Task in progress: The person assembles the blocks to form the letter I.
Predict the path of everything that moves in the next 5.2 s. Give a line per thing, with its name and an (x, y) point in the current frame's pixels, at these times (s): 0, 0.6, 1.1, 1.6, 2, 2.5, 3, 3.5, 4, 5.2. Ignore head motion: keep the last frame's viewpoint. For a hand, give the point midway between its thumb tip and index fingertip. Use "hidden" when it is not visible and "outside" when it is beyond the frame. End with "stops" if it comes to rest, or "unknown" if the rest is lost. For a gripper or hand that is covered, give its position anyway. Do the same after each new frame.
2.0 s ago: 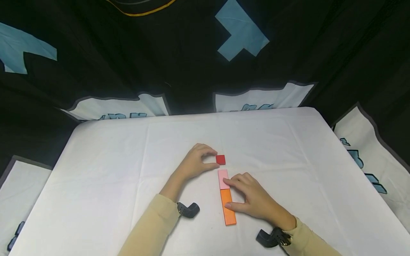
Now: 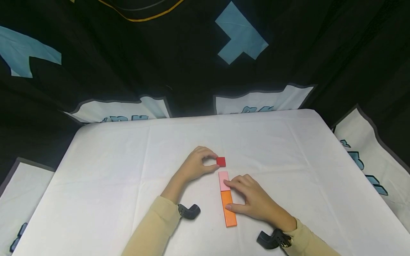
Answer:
left hand: (213, 162) (213, 162) (213, 162) (213, 162) (213, 162) (213, 162) (213, 162) (213, 162) (213, 161) (209, 154)

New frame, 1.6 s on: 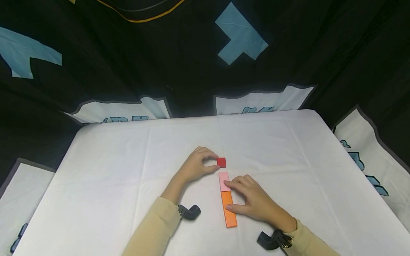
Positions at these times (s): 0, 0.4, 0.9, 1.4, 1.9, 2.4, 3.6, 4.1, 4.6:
left hand: (213, 162) (213, 162) (213, 162) (213, 162) (213, 162) (213, 162) (209, 155) (209, 154) (203, 154)
right hand: (220, 194) (220, 194) (220, 194) (220, 194) (220, 194) (220, 194) (220, 194) (220, 192) (224, 186)

